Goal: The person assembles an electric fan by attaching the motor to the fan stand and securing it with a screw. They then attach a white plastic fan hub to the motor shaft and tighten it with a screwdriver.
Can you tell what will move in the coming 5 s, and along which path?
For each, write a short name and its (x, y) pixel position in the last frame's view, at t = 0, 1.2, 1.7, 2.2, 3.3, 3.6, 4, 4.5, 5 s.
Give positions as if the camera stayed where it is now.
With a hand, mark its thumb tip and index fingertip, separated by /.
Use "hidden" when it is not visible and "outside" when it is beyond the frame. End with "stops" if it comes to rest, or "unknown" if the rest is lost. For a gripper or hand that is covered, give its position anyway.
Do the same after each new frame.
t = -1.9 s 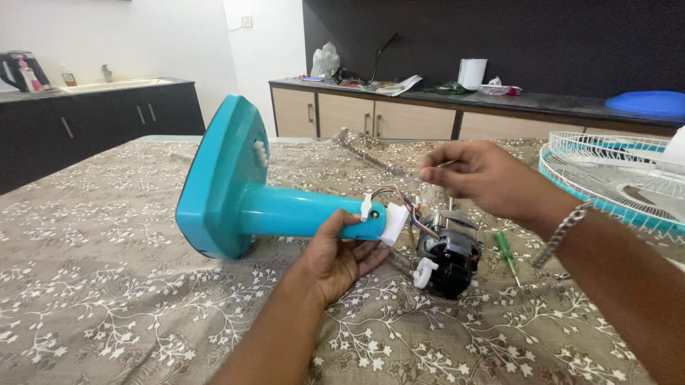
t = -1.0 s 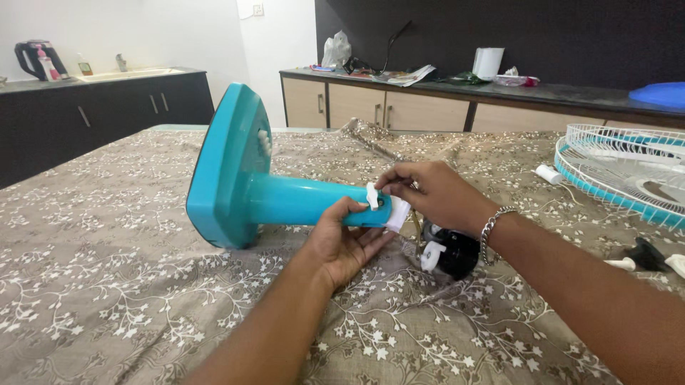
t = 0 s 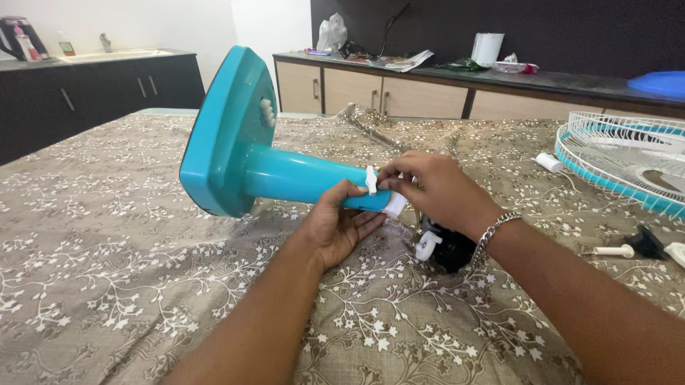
right hand: (389, 186)/(381, 176) (382, 194)/(384, 182) (382, 194)/(392, 187) (382, 198)/(391, 187) (388, 192)/(382, 175) (383, 195)/(391, 185) (378, 191)/(386, 184) (385, 196)/(389, 183) (383, 193)/(380, 181)

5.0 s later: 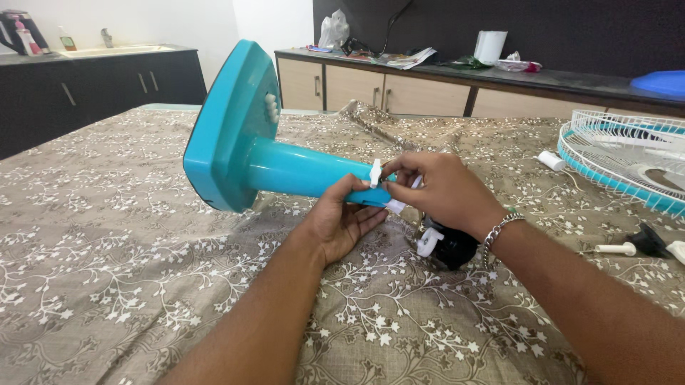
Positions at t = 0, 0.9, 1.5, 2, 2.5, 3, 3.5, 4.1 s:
right hand: (388, 188)/(385, 176) (390, 190)/(387, 171) (385, 193)/(387, 172) (388, 190)/(393, 168) (387, 190)/(390, 160) stops

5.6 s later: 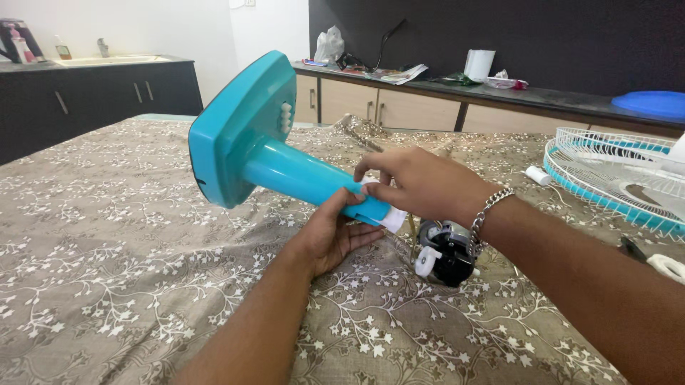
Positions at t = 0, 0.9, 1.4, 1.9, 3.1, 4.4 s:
turquoise fan stand: (265, 160) (266, 161) (267, 161) (270, 162) (267, 159) (244, 114)
metal fan motor: (446, 250) (446, 250) (446, 250) (446, 250) (452, 237) (463, 197)
left hand: (357, 195)/(371, 200) (358, 195)/(370, 199) (356, 193)/(370, 199) (356, 193)/(373, 200) (364, 193)/(368, 195) (358, 115)/(349, 111)
right hand: (365, 190)/(364, 180) (363, 183)/(387, 187) (376, 194)/(382, 179) (385, 196)/(362, 174) (432, 198)/(430, 169) (499, 161)/(491, 138)

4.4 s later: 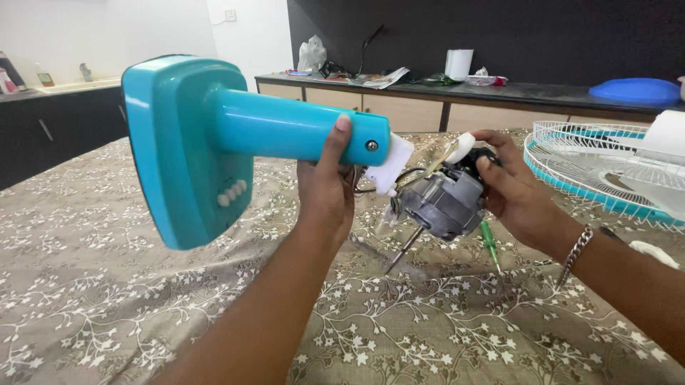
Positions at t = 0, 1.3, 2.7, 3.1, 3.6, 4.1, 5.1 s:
turquoise fan stand: (230, 128) (237, 183) (233, 199) stops
metal fan motor: (447, 198) (434, 216) (419, 224) stops
green screwdriver: (490, 244) (490, 244) (381, 150) (374, 159) (378, 162) (372, 162) (380, 164)
left hand: (340, 124)/(332, 120) (333, 173)/(309, 183) (345, 186)/(300, 192) (345, 193)/(306, 192) (347, 189)/(306, 187) stops
right hand: (480, 161)/(472, 139) (436, 177)/(420, 186) (392, 127)/(385, 127) (382, 138)/(376, 138) (385, 145)/(383, 141) (371, 168)/(369, 131) (379, 159)/(374, 128)

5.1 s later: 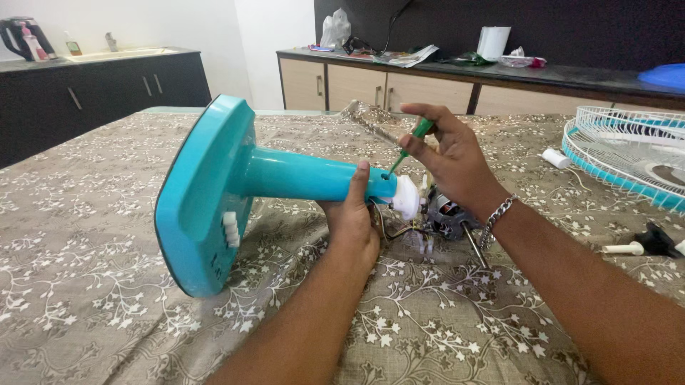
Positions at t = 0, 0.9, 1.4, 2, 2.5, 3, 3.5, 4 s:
left hand: (367, 169)/(325, 175) (366, 170)/(334, 169) (368, 169)/(332, 168) (366, 171)/(334, 168) stops
right hand: (405, 142)/(401, 109) (414, 139)/(415, 97) (405, 138)/(404, 108) (414, 145)/(409, 113) (405, 150)/(399, 114) (392, 152)/(386, 115) (392, 143)/(390, 109) (391, 151)/(379, 109)

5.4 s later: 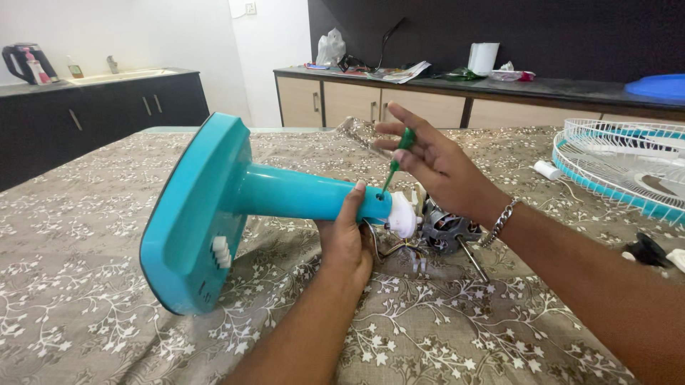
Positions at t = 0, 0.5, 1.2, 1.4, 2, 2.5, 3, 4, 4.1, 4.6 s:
green screwdriver: (397, 160) (396, 166) (397, 162) (393, 167) (393, 165) (389, 164) (389, 166) (390, 165) (392, 163) (382, 160)
right hand: (397, 160)/(388, 108) (393, 165)/(382, 123) (396, 163)/(385, 122) (399, 165)/(385, 117) (389, 162)/(377, 127) (389, 167)/(376, 126) (384, 171)/(382, 138) (394, 165)/(381, 134) (402, 162)/(384, 131) (381, 165)/(377, 144)

